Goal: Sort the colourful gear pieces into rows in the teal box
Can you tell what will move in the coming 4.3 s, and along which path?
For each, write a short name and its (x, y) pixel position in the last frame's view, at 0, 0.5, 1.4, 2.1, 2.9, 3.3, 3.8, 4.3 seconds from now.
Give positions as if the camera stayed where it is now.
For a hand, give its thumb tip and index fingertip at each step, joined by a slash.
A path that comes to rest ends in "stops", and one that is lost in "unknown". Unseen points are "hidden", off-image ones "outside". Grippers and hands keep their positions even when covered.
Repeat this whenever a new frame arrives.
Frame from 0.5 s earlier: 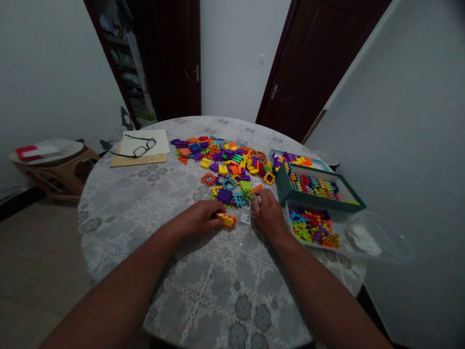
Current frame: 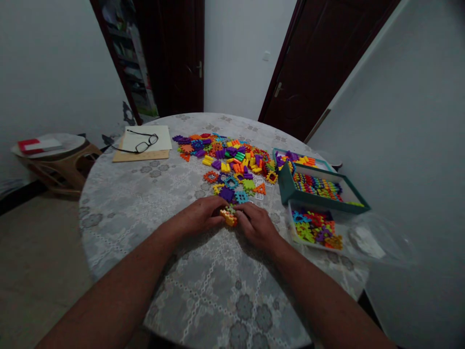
teal gear piece: (241, 196) (242, 197) (231, 210) stops
purple square gear piece: (227, 194) (227, 194) (227, 194) (227, 194) (245, 196) (230, 207) stops
right hand: (238, 212)/(232, 210) (241, 204)/(243, 200) (240, 217)/(234, 216) (237, 209)/(234, 202) (250, 202)/(247, 201) (242, 210)/(240, 211) (239, 217)/(236, 215) (233, 222)/(229, 213)

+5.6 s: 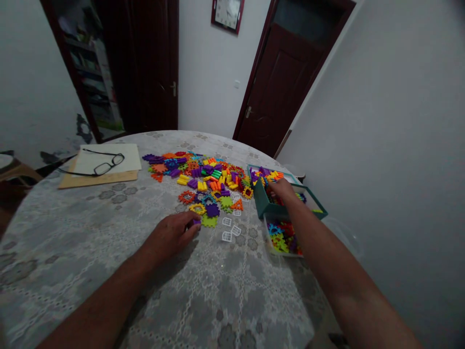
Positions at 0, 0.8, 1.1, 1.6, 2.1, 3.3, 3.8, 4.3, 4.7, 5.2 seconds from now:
small purple block: (195, 222) (195, 222) (197, 224) (197, 224) (200, 227) (176, 215) (206, 223) (244, 182) (257, 172) hidden
purple square gear piece: (212, 210) (212, 210) (212, 210) (212, 210) (212, 210) (211, 230) (211, 228) (208, 231) stops
left hand: (199, 226)/(200, 226) (198, 226)/(200, 227) (186, 213)/(188, 210) (196, 231)/(200, 217) (197, 236)/(203, 221) (175, 216)/(176, 213) (199, 226)/(203, 224) (191, 219)/(196, 210) (191, 224)/(196, 213) (191, 229)/(197, 217)

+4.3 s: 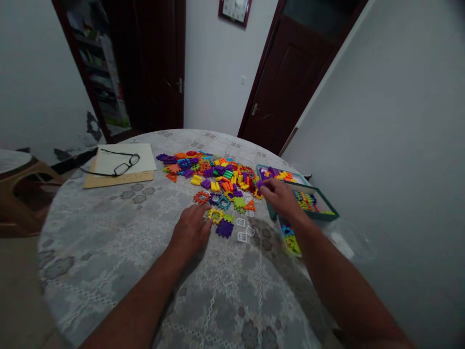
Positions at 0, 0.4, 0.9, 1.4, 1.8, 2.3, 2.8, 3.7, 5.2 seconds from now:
small purple block: (260, 183) (271, 174) hidden hidden hidden hidden hidden hidden hidden
purple square gear piece: (225, 229) (225, 229) (225, 229) (225, 229) (225, 229) (225, 229) (225, 229) (225, 229) (231, 242)
yellow square frame gear: (216, 215) (216, 215) (216, 215) (216, 215) (216, 215) (216, 215) (216, 215) (216, 215) (221, 234)
left hand: (209, 218)/(213, 209) (208, 223)/(213, 212) (208, 228)/(213, 216) (212, 227)/(215, 212) (215, 226)/(216, 217) (215, 226)/(214, 216) (215, 226)/(214, 215) (215, 226)/(215, 206) (221, 243)/(223, 231)
right hand: (261, 187)/(259, 187) (275, 176)/(271, 175) (232, 240)/(224, 237) (228, 250)/(221, 250) (234, 237)/(231, 228) (230, 242)/(225, 232) (229, 241)/(224, 230) (230, 243)/(224, 234) (237, 251)/(232, 241)

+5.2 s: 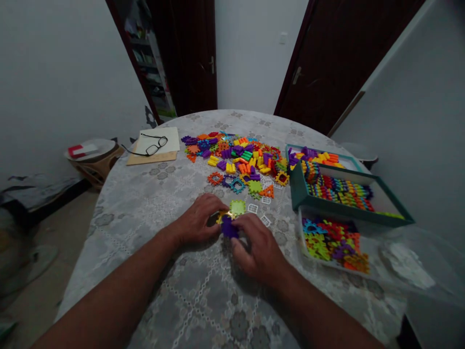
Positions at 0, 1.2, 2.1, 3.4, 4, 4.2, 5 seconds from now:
purple square gear piece: (230, 228) (226, 221) (216, 212) (216, 205) (214, 207) (213, 206) (217, 208)
yellow square frame gear: (224, 217) (216, 213) (211, 195) hidden (217, 202) stops
lime green square gear piece: (238, 207) (238, 207) (241, 208) (226, 208) (225, 209) (224, 207) (232, 220)
left hand: (224, 226)/(228, 214) (220, 225)/(233, 204) (208, 203)/(218, 189) (213, 215)/(223, 207) (214, 215)/(219, 209) (212, 214)/(220, 208) (210, 214)/(221, 206)
right hand: (235, 238)/(230, 226) (230, 230)/(225, 214) (244, 207)/(239, 198) (230, 207)/(225, 201) (227, 209)/(217, 202) (228, 208)/(219, 201) (258, 197)/(258, 187)

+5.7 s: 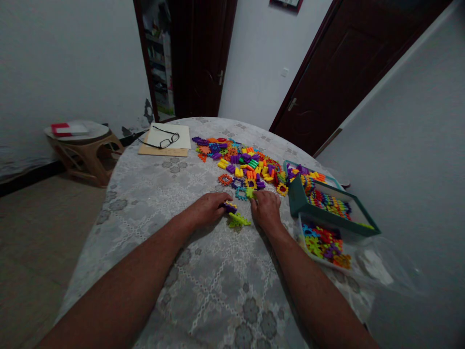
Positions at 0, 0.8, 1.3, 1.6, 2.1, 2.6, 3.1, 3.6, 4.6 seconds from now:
lime green square gear piece: (239, 219) (239, 219) (239, 219) (239, 219) (238, 220) (246, 206) (232, 201) stops
lime green round gear piece: (251, 193) (236, 201) (236, 202) hidden hidden hidden hidden hidden hidden
light blue frame gear: (242, 194) (242, 194) (242, 194) (242, 194) (242, 194) (242, 194) (242, 194) (239, 198) (228, 200)
left hand: (224, 209)/(233, 204) (225, 209)/(231, 201) (225, 208)/(234, 200) (224, 209)/(233, 194) (221, 205)/(228, 203) (221, 206)/(228, 203) (222, 207)/(232, 196) (223, 209)/(231, 204) (224, 208)/(228, 205)
right hand: (253, 199)/(251, 195) (241, 201)/(237, 200) (242, 200)/(238, 200) (238, 204)/(234, 202) (239, 224)/(238, 221) (250, 204)/(251, 211) (237, 205)/(233, 201) (244, 203)/(242, 198) (238, 205)/(232, 201)

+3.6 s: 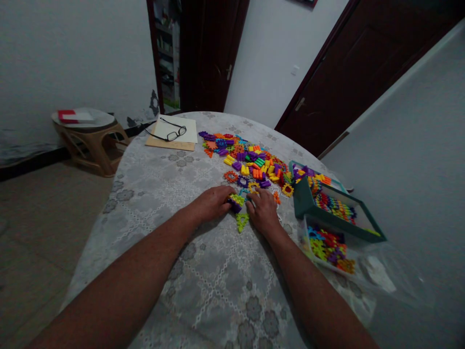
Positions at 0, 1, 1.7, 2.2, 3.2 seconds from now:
left hand: (229, 206)/(236, 201) (229, 205)/(233, 202) (229, 202)/(238, 193) stops
right hand: (248, 201)/(247, 196) (244, 203)/(238, 198) (238, 206)/(237, 195) (236, 202)/(237, 195) (333, 190)/(336, 191)

